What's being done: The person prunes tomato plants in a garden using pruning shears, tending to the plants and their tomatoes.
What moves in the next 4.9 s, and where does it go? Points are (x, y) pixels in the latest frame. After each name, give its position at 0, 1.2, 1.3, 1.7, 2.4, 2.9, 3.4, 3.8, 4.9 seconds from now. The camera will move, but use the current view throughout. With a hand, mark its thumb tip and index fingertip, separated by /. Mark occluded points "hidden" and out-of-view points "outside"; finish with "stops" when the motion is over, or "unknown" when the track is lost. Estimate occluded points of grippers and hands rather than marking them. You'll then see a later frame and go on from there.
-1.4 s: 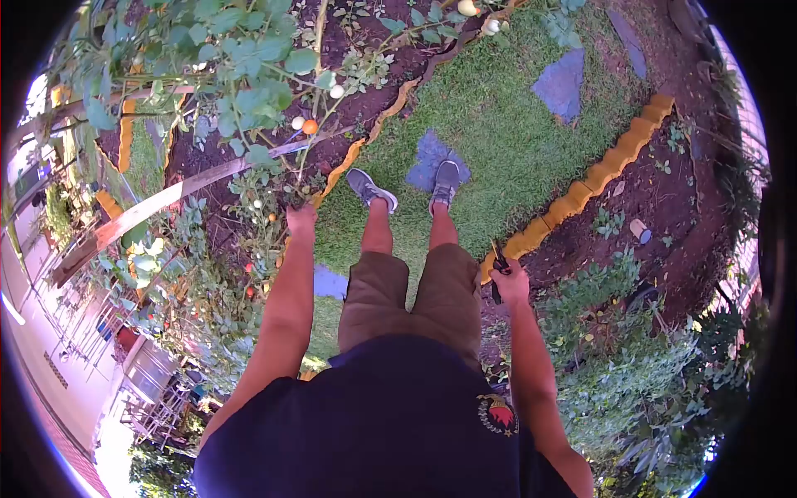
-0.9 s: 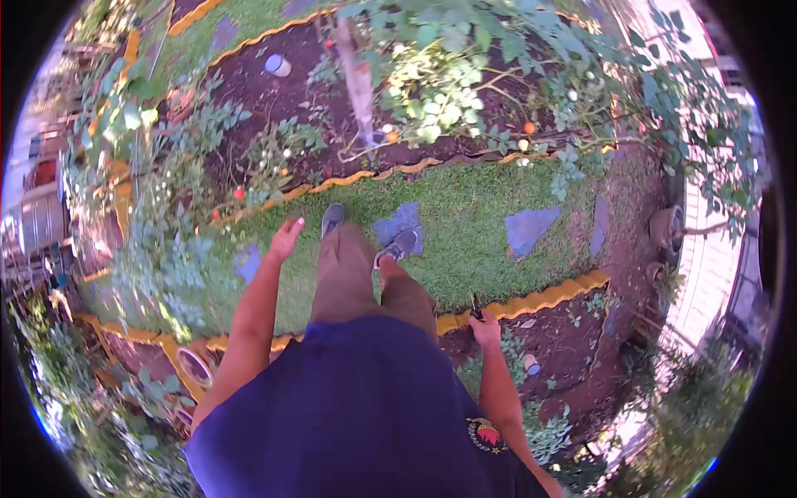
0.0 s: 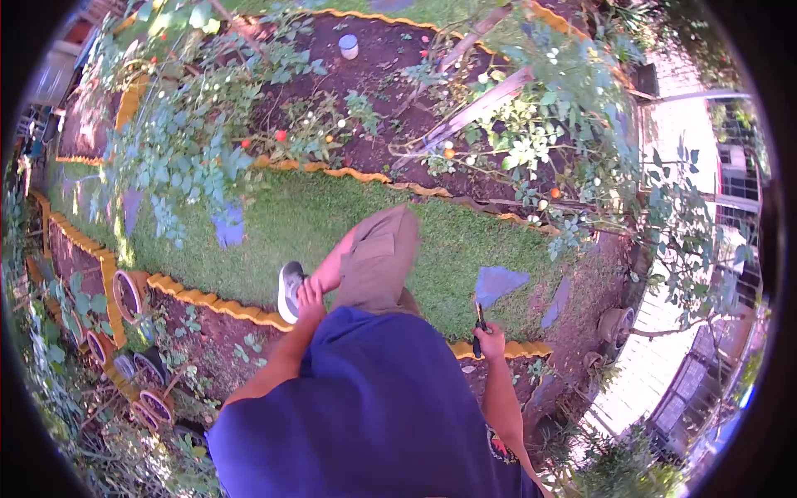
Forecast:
black-handled pruning shears: (479, 325) (435, 213) (429, 127) outside outside outside outside outside (442, 106)
left hand: (321, 292)/(309, 274) (425, 55)/(427, 51) (463, 30)/(464, 20) (514, 41)/(520, 12) (516, 58)/(524, 32) (507, 64)/(516, 40) (507, 73)/(518, 55) (497, 57)/(509, 35) (334, 107)/(325, 104)
right hand: (474, 330)/(485, 324) (435, 220)/(439, 216) (437, 133)/(434, 133) outside outside outside outside outside (460, 108)/(444, 115)

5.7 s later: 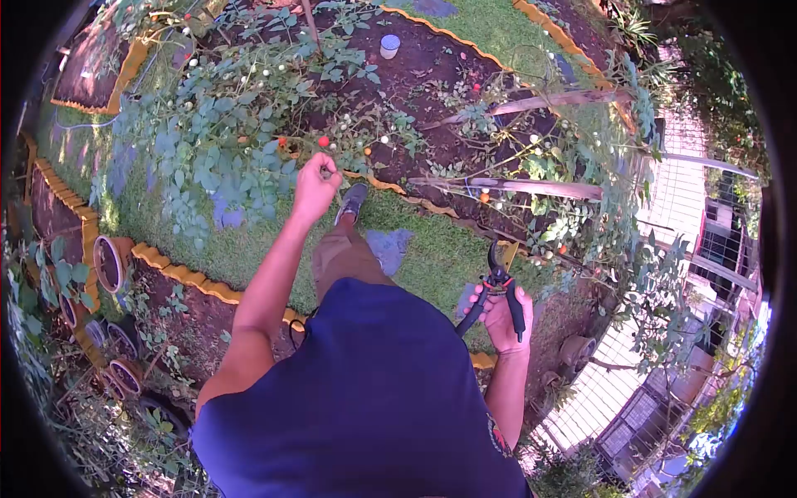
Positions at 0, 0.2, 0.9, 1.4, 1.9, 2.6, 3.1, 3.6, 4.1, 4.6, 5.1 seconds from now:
black-handled pruning shears: (497, 278) (485, 313) (481, 341) (440, 330) (398, 325) (334, 315) (372, 351) (410, 354) (422, 337) (409, 334) (399, 312)
small tomato plant sprig: (326, 173) (322, 213) hidden hidden hidden hidden hidden hidden hidden hidden hidden
left hand: (337, 175)/(329, 172) (335, 211)/(329, 204) (330, 238)/(323, 218) (303, 344)/(297, 334) (288, 301)/(282, 290) (220, 319)/(221, 317) (220, 290)/(222, 285) (288, 305)/(286, 294) (277, 351)/(276, 345) (266, 313)/(265, 304) (265, 296)/(263, 287)
right hand: (523, 288)/(489, 282) (507, 319)/(478, 314) (497, 347)/(475, 340) (433, 341)/(443, 328) (429, 358)/(427, 364) (330, 331)/(338, 315) (363, 354)/(370, 353) (405, 357)/(407, 356) (415, 344)/(418, 345) (400, 341)/(406, 340) (395, 319)/(399, 313)

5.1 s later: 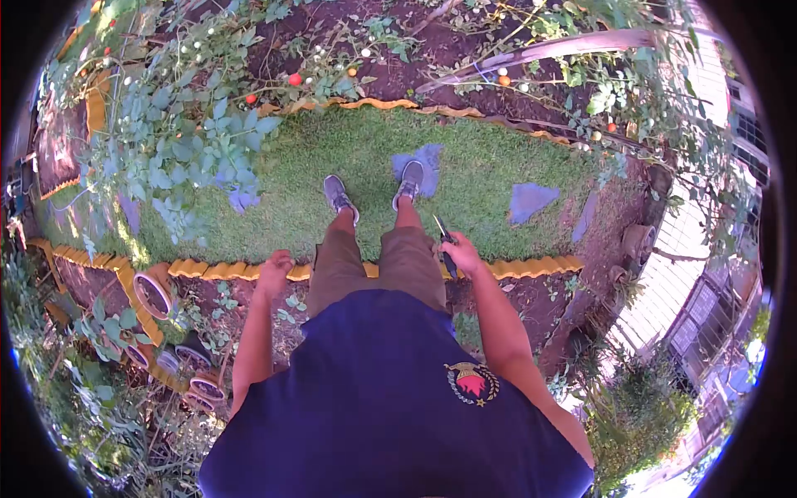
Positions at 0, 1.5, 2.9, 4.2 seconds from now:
black-handled pruning shears: (446, 238) (408, 127) (335, 145) (349, 123)
left hand: (292, 266)/(289, 257) (390, 133)/(391, 135) (340, 147)/(337, 144) (348, 124)/(350, 124)
right hand: (442, 247)/(446, 238) (406, 143)/(415, 119) (418, 178)/(433, 173) (369, 153)/(374, 145)

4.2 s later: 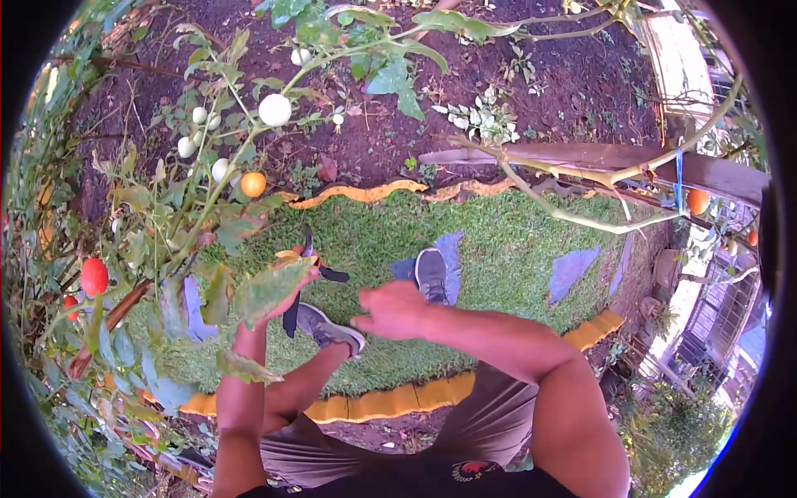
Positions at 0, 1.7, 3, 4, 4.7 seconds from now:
black-handled pruning shears: (305, 259) (268, 282) (174, 264) (225, 260) (170, 281)
left hand: (301, 265)/(307, 258) (232, 325)/(237, 316) (144, 254)/(137, 248) (151, 238)/(138, 235) (135, 248)/(127, 240)
right hand: (353, 339)/(361, 300) (276, 303)/(265, 276) (175, 283)/(174, 267) (233, 285)/(236, 244) (171, 280)/(179, 277)

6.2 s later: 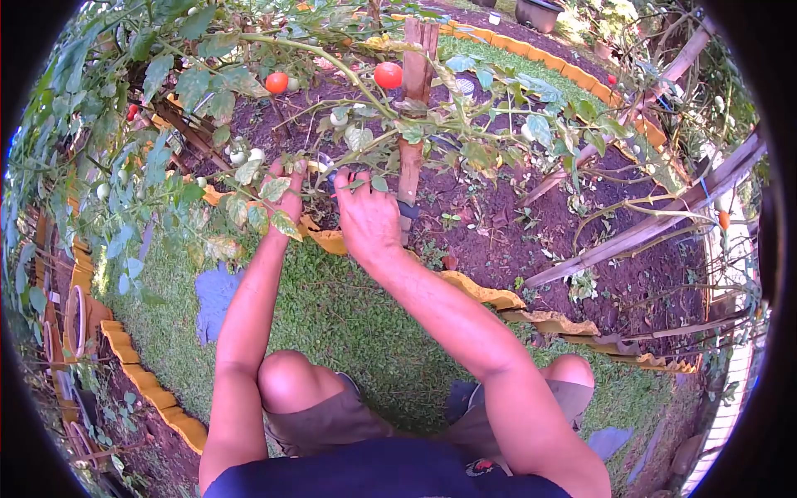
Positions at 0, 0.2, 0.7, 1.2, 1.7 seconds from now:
black-handled pruning shears: (339, 179) (335, 179) (346, 204) (430, 265) (456, 268)
left hand: (301, 162)/(298, 162) (298, 161)/(295, 160) (282, 186)/(281, 184) (397, 282)/(396, 274) (449, 297)/(460, 270)
right hand: (354, 200)/(350, 172) (354, 202)/(348, 176) (350, 241)/(369, 201) (430, 303)/(443, 268) (456, 301)/(464, 262)

